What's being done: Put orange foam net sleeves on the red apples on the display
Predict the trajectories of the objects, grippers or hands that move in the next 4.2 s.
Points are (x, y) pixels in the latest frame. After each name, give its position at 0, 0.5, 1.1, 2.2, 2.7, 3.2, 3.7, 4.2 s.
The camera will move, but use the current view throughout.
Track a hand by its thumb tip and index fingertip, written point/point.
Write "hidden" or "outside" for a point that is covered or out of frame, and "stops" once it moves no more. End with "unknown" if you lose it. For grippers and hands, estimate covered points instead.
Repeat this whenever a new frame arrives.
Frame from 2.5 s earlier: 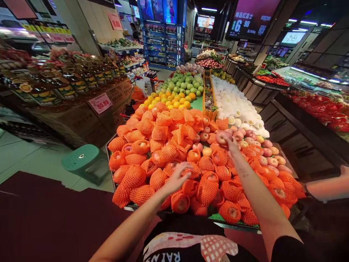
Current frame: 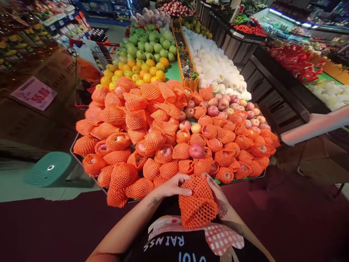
red apple: (197, 151) (197, 151) hidden hidden (199, 175) (193, 173) (195, 171) hidden
orange foam net sleeve: (197, 202) (204, 172) (199, 148) (205, 180) (200, 178) (196, 175) (196, 174) (216, 176)
left hand: (192, 194)/(194, 190) (203, 165)/(202, 161) (190, 144)/(188, 149) (196, 170)/(194, 168) (188, 172)/(187, 164) (206, 186)/(197, 168) (204, 183)/(190, 162) (201, 133)/(201, 127)

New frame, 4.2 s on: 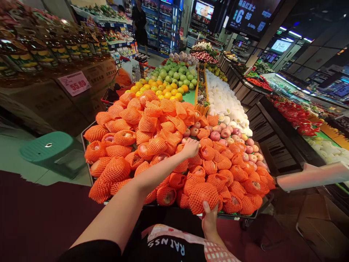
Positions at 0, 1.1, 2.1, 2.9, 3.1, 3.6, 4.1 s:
orange foam net sleeve: (203, 197) (207, 142) (200, 136) stops
yellowish-red apple: hidden (170, 149) (192, 165) (194, 163) stops
orange foam net sleeve: hidden hidden hidden (201, 165) (201, 168) (205, 182) (199, 199)
left hand: (199, 152)/(201, 147) (174, 151)/(171, 145) (192, 169)/(190, 155) (196, 166)/(192, 154) (196, 169)/(196, 160) (189, 169)/(186, 169) (196, 185)/(196, 184)
right hand: (203, 201)/(212, 190) (202, 144)/(213, 135) (194, 153)/(196, 144) (209, 181)/(208, 168) (204, 185)/(209, 165) (222, 183)/(212, 182) (211, 184)/(206, 180)

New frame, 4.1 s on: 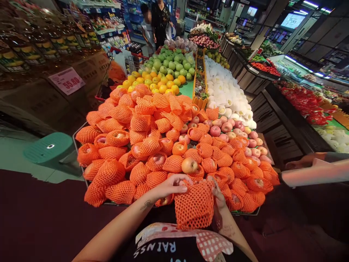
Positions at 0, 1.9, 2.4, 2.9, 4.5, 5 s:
yellowish-red apple: (190, 166) hidden (193, 177) (191, 184) hidden hidden
orange foam net sleeve: (194, 205) (194, 179) (194, 183) (194, 185) (194, 187) (192, 178)
left hand: (190, 191)/(192, 189) (183, 170)/(183, 165) (189, 189)/(190, 165) (192, 201)/(188, 170) (191, 205)/(195, 173) (190, 192)/(189, 162)
right hand: (208, 188)/(204, 182) (197, 177)/(194, 177) (202, 172)/(198, 172) (207, 171)/(200, 169) unknown

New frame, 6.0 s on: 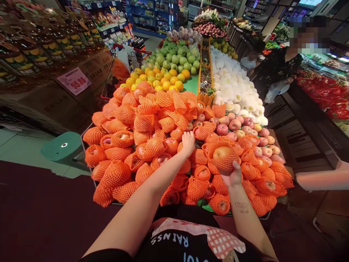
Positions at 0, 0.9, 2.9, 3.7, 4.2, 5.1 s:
yellowish-red apple: (223, 156) (193, 140) hidden hidden hidden hidden
orange foam net sleeve: (223, 157) (196, 140) (196, 144) stops
red apple: hidden (174, 138) (192, 173) (190, 175) (190, 175) hidden
orange foam net sleeve: hidden hidden (225, 178) (198, 205) (201, 221) (198, 171)
left hand: (191, 141)/(192, 136) (178, 147)/(171, 133) (190, 171)/(188, 176) (190, 194)/(191, 187) (194, 221)/(193, 215) (193, 166)/(189, 170)
right hand: (229, 160)/(225, 152) (191, 148)/(192, 134) (226, 178)/(229, 174) (215, 197)/(203, 186) (213, 216)/(210, 204) (204, 163)/(205, 162)

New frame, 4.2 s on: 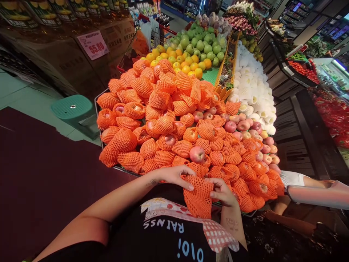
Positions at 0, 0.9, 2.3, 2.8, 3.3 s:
orange foam net sleeve: (198, 196) (202, 157) (203, 162) (202, 164) (201, 162)
left hand: (194, 193)/(192, 189) (199, 150)/(194, 153) (199, 151)/(196, 152) (193, 151)/(201, 155) (193, 149)/(198, 154)
right hand: (210, 195)/(208, 186) (208, 151)/(209, 151) unknown

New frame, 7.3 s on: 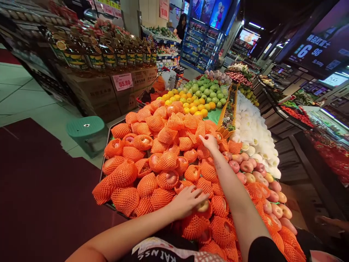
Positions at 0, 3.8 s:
orange foam net sleeve: (203, 132) (204, 223)
right hand: (199, 136)/(204, 141) (221, 215)/(216, 214)

